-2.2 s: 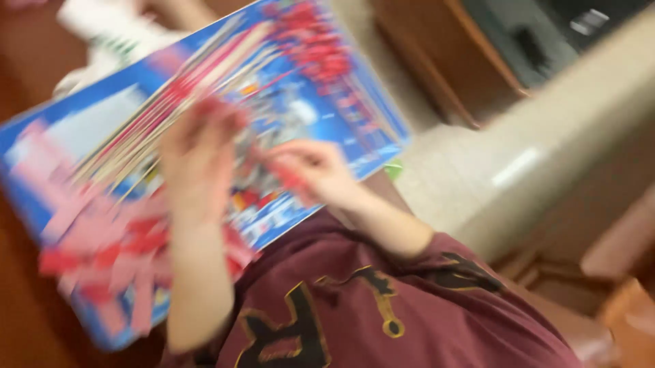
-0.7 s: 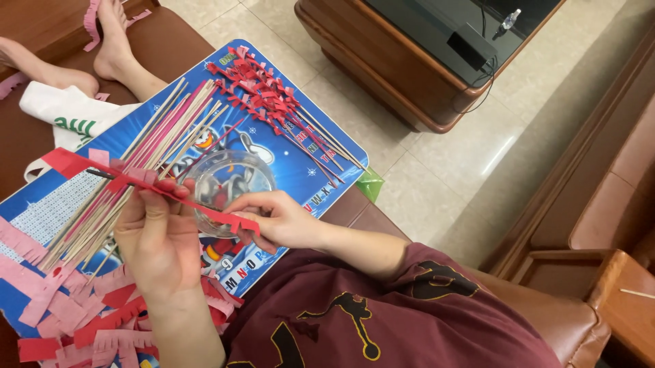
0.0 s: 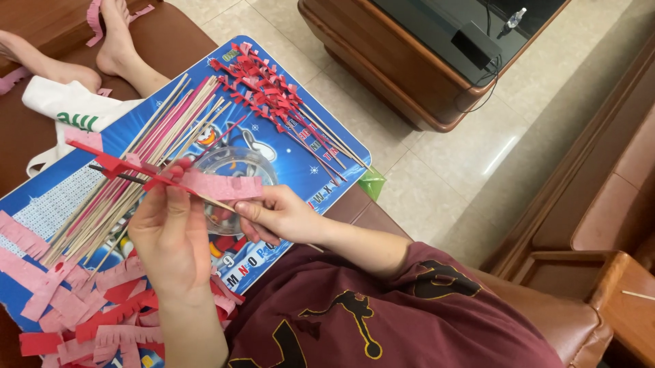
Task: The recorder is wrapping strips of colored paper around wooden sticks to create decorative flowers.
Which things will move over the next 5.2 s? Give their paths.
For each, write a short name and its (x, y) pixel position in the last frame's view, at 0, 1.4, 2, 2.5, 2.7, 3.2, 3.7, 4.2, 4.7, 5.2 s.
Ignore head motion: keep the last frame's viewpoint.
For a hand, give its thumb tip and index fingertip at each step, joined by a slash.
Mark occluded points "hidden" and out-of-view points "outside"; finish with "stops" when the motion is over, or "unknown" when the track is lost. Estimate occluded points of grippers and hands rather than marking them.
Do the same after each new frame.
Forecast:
wooden stick wrapped with red fringed paper: (200, 194) (214, 169) (222, 166) (232, 164) (233, 164) (206, 174) (208, 171) (222, 167) (209, 168) (215, 164)
left hand: (177, 190)/(174, 170) (185, 170)/(195, 153) (202, 173)/(212, 155) (216, 175)/(224, 156) (220, 176)/(230, 158) (187, 170)/(192, 157) (186, 164)/(190, 154) (203, 160)/(207, 151) (185, 162)/(187, 153) (196, 163)/(202, 145)
right hand: (241, 204)/(225, 219) (253, 194)/(253, 192) (257, 187)/(257, 187) (260, 180)/(253, 184) (263, 176)/(254, 184) (262, 170)/(248, 168) (266, 162)/(239, 158) (258, 174)/(224, 173) (247, 200)/(235, 180) (248, 184)/(235, 178)

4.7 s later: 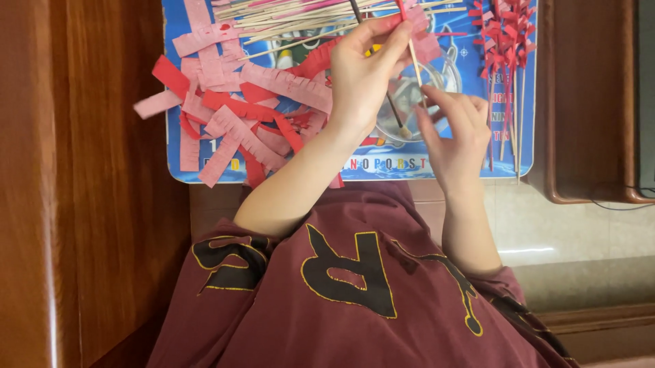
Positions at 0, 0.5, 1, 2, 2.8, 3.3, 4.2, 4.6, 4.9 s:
wooden stick wrapped with red fringed paper: (413, 56) (426, 58) (443, 60) (444, 57) (448, 53) (442, 51) (522, 59) (515, 63) hidden
left hand: (404, 31)/(406, 24) (417, 41)/(430, 29) (439, 72)/(453, 53) (441, 79)/(453, 71) (441, 78)/(449, 68) (438, 78)/(447, 70) outside (293, 22)/outside (290, 14)/(293, 4)
right hand: (411, 115)/(426, 89) (431, 103)/(433, 87) (449, 103)/(442, 88) (441, 105)/(417, 102) (446, 106)/(444, 102) (438, 104)/(445, 100) (521, 89)/(526, 86) (537, 85)/(538, 79) (538, 86)/(542, 83)

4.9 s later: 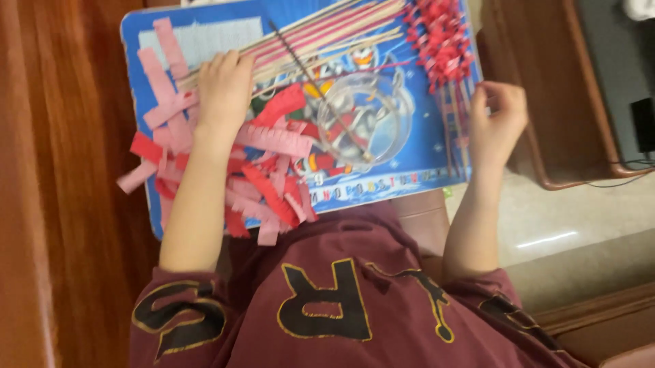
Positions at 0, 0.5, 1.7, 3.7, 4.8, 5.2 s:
plain wooden stick: hidden hidden (406, 118) (487, 103) (531, 160) (532, 160)
left hand: (248, 73)/(249, 65) (198, 62)/(197, 59) (288, 139)/(273, 97) unknown
right hand: (480, 89)/(482, 86) (474, 92)/(472, 86) (447, 99)/(435, 100) (481, 101)/(472, 91) (449, 124)/(439, 104) (441, 124)/(430, 102)

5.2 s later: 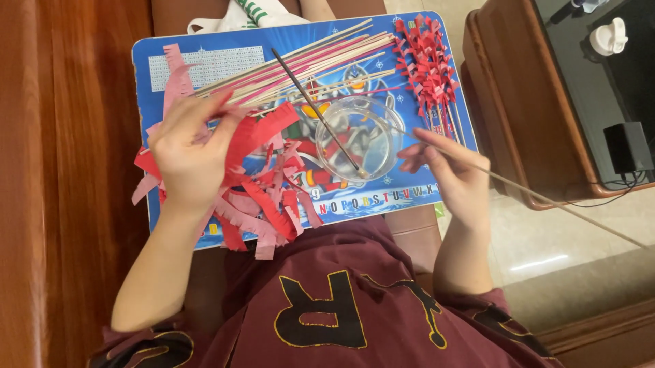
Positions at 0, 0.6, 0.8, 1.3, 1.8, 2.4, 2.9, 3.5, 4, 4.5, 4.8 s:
plain wooden stick: (512, 184) (425, 150) (442, 156) (478, 162) (444, 178) (467, 158) (491, 110) (412, 112) (398, 110) (383, 133) (383, 130)
pink and red fringed paper strip: (227, 112) (371, 172) (369, 165) (393, 182) (351, 170) (308, 152) (328, 145) (361, 92) (365, 60) (374, 55) (387, 65)
left hand: (242, 113)/(234, 101) (384, 214)/(396, 203) (385, 216)/(402, 201) (364, 189)/(367, 193) (332, 137)/(345, 136) (304, 115)/(309, 99) (319, 96)/(319, 84) (355, 56)/(352, 46) (343, 38)/(349, 22) (329, 33)/(338, 15) (335, 38)/(345, 17)
right hand: (429, 150)/(419, 130) (404, 147)/(388, 130) (409, 146)/(394, 129) (436, 143)/(422, 122) (413, 169)/(398, 150) (460, 149)/(459, 124) (489, 145)/(488, 110) (417, 152)/(420, 123) (403, 155)/(404, 128) (391, 162)/(389, 138) (395, 160)/(393, 136)

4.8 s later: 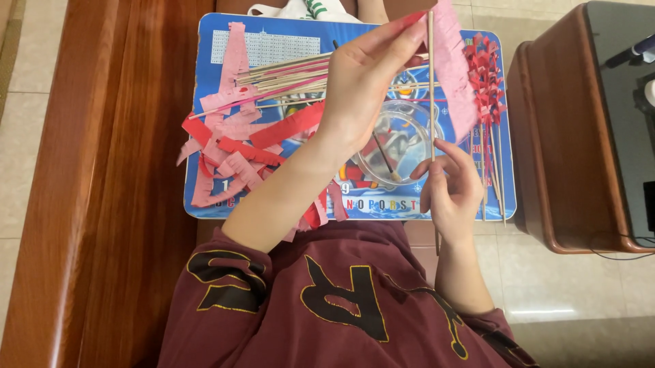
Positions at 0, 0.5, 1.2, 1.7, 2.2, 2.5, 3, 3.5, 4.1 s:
plain wooden stick: (433, 133) (432, 133) (431, 134) (438, 140) (431, 133) (439, 134) (434, 141) (429, 155) (429, 164)
pink and red fringed paper strip: (453, 70) (462, 77) (455, 85) (456, 100) (444, 108) (453, 106) (443, 119) (434, 129) (434, 141)
left hand: (409, 35)/(421, 17) (413, 43)/(420, 19) (411, 42)/(418, 18) (421, 56)/(433, 39) (417, 59)/(428, 46) (422, 60)/(427, 44) (414, 71)/(424, 58) (415, 78)/(430, 80) (406, 90)/(414, 87)
right hand: (435, 166)/(438, 142) (435, 168)/(438, 145) (435, 168)/(439, 145) (439, 172)/(442, 151) (428, 170)/(432, 156) (438, 162)/(451, 148) (436, 167)/(443, 154) (428, 180)/(434, 166) (428, 190)/(427, 177)

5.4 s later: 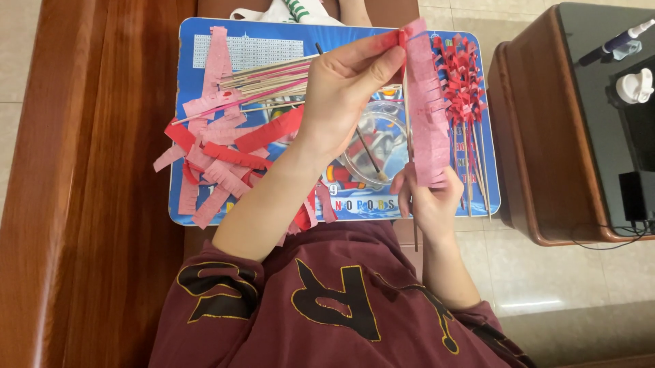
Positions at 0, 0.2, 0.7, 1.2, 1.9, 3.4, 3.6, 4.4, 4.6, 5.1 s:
plain wooden stick: (409, 141) (411, 138) (405, 134) (411, 129) (416, 126) (412, 121) (413, 121) (421, 130) (421, 131) (428, 136)
pink and red fringed paper strip: (428, 107) (431, 108) (423, 98) (433, 95) (432, 108) (429, 86) (430, 87) (440, 93) (440, 94) (444, 100)
left hand: (395, 59)/(403, 36) (398, 59)/(402, 31) (398, 53)/(408, 39) (407, 66)/(415, 50) (411, 73)/(432, 60) (402, 70)/(418, 56) (407, 73)/(423, 66) (418, 89)/(437, 83) (418, 91)/(440, 81) (426, 104)/(446, 99)
right hand: (410, 171)/(405, 167) (409, 167)/(410, 159) (406, 163)/(404, 144) (409, 159)/(406, 139) (418, 174)/(402, 151) (413, 154)/(398, 149) (417, 156)/(397, 152) (424, 156)/(399, 156) (427, 156)/(402, 160) (435, 162)/(414, 166)

